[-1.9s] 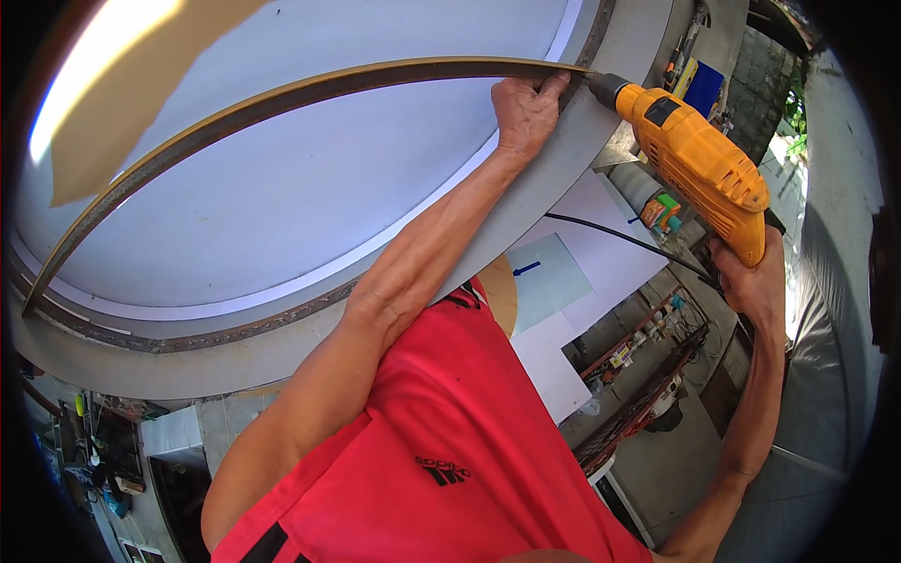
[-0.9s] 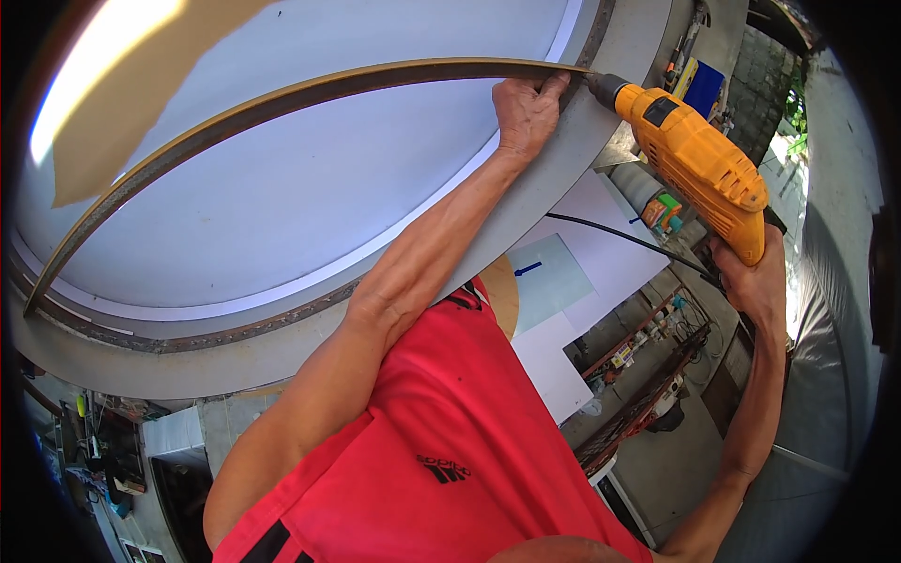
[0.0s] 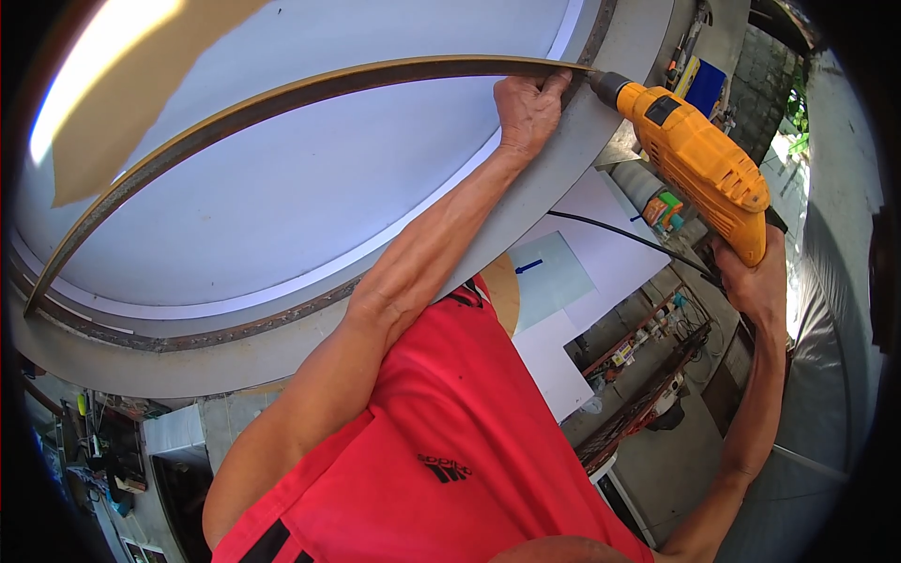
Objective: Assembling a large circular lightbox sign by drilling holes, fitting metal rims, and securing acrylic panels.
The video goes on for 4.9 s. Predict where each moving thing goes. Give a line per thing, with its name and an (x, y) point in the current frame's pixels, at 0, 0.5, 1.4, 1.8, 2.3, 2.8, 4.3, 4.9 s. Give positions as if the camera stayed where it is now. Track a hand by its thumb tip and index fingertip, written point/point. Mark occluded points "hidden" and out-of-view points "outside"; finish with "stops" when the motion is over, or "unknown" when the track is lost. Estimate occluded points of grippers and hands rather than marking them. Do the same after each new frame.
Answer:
orange electric drill: (698, 156) (698, 157) (700, 158) (701, 159) (729, 174) (760, 248) (642, 208) (669, 231)
rusty metal bar frame: (289, 96) (288, 96) (288, 98) (286, 97) (281, 98) (278, 87) (310, 74) (213, 86)
left hand: (566, 74)/(561, 77) (565, 76)/(560, 77) (567, 73)/(563, 74) (571, 73)/(565, 75) (566, 71)/(560, 75) (563, 63)/(553, 69) (544, 53)/(525, 59) (537, 33)/(509, 47)
right hand: (724, 245)/(727, 241) (722, 247)/(723, 241) (723, 248)/(725, 245) (726, 247)/(727, 242) (748, 269)/(750, 264) (744, 328)/(746, 298) (627, 260)/(627, 230) (634, 282)/(644, 246)

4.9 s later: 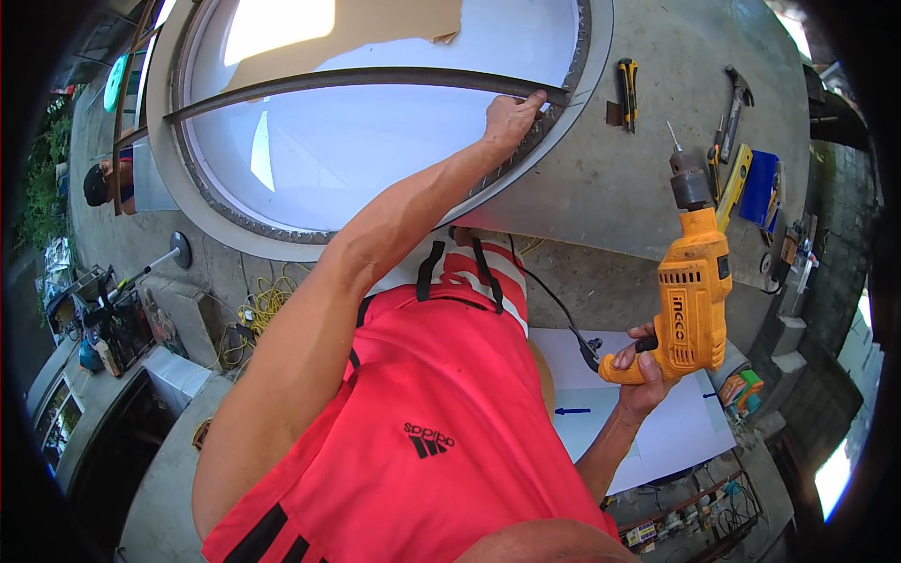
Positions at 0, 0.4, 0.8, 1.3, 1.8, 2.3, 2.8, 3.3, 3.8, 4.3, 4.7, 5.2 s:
orange electric drill: (693, 293) (691, 267) (555, 369) (528, 374) (381, 377) (346, 392) (468, 391) (579, 322) (668, 205) (666, 180) (668, 183) (666, 169)
rusty metal bar frame: (331, 77) (306, 77) (267, 88) (269, 77) (264, 89) (286, 91) (278, 87) (276, 85) (283, 85) (296, 83) (299, 85) (343, 85)
left hand: (547, 92)/(537, 113) (524, 110)/(501, 118) (346, 89)/(348, 78) (363, 84)/(360, 59) (353, 78)/(349, 75) (376, 77)/(369, 79) (371, 72)/(356, 73) (368, 69)/(355, 71) (352, 70)/(338, 70) (345, 74)/(335, 72) (345, 77)/(331, 77) (332, 77)/(321, 81)
right hand: (642, 358)/(664, 319) (625, 355)/(643, 307) (451, 419)/(505, 378) (431, 420)/(467, 378) (306, 404)/(353, 376) (288, 405)/(329, 383) (396, 412)/(424, 382) (534, 353)/(534, 319) (655, 233)/(644, 209) (657, 204)/(636, 190) (657, 208)/(625, 204) (580, 132)/(599, 128)

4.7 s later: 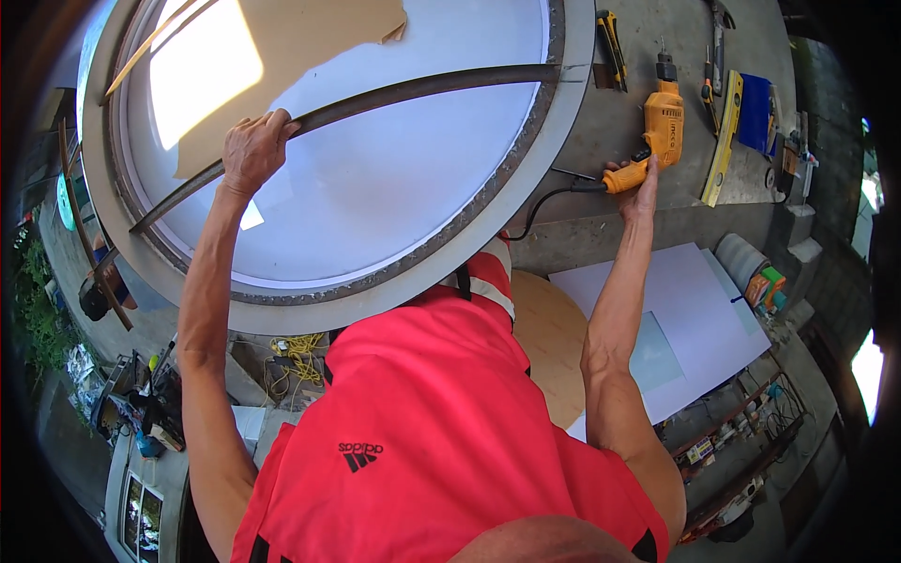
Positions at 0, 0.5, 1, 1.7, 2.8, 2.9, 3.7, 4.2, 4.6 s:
rusty metal bar frame: (251, 151) (283, 147) (301, 147) (295, 153) (278, 141) (265, 143) (240, 135) (262, 131) (258, 135)
left hand: (296, 122)/(281, 127) (282, 128)/(272, 137) (270, 132)/(267, 135) (277, 131)/(269, 140) (305, 117)/(289, 127) (308, 116)/(295, 124) (326, 105)/(309, 114) (311, 105)/(296, 116) (310, 106)/(293, 118)
right hand: (659, 158)/(625, 158) (577, 126)/(593, 107) (552, 131)/(569, 98) (552, 131)/(566, 99) (557, 95)/(570, 95) (562, 91)/(576, 92) (576, 70)/(621, 59) (600, 62)/(584, 61) (602, 64)/(583, 59)

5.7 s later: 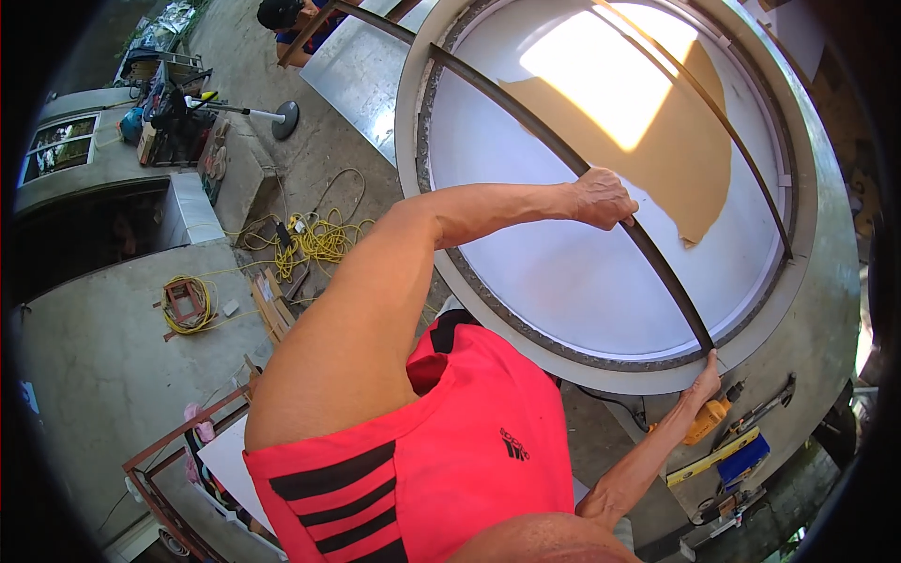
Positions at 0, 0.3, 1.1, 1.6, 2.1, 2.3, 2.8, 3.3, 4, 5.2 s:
left hand: (627, 222)/(613, 213) (629, 221)/(615, 211) (627, 215)/(613, 205) (618, 196)/(604, 189) (637, 225)/(649, 209) (657, 316)/(641, 298) (701, 331)/(683, 328) (442, 86)/(431, 81) (336, 58)/(346, 61) outside
right hand: (714, 347)/(703, 355) (722, 360)/(727, 374) (728, 359)/(735, 362) (716, 339)/(711, 350) (710, 329)/(708, 345) (709, 331)/(708, 347) (712, 327)/(713, 337) (719, 336)/(717, 344) (741, 371)/(732, 365) (468, 113)/(481, 133)

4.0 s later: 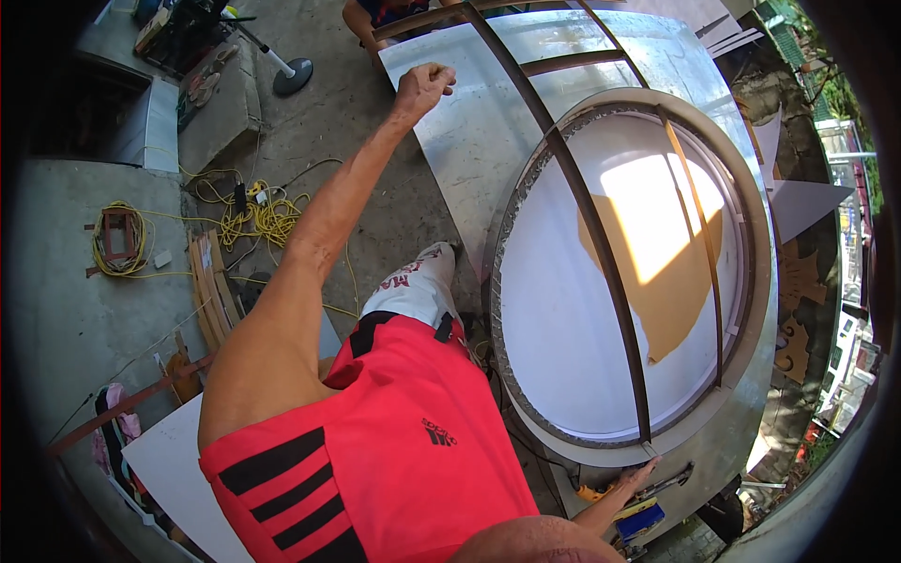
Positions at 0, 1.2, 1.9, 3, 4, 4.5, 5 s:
rusty metal bar frame: (577, 183) (559, 190) (545, 205) (541, 198) (591, 194) stops
left hand: (450, 72)/(450, 78) outside/(533, 35) (535, 26)/(518, 39) (521, 4)/(519, 28) (552, 188)/(574, 186) (532, 280)/(545, 269) (569, 333)/(566, 318)
right hand: (660, 456)/(650, 450) (550, 206)/(539, 220) (528, 188)/(522, 203) (515, 262)/(514, 269) (481, 370)/(478, 364) (385, 384)/(385, 373) (370, 408)/(375, 397)

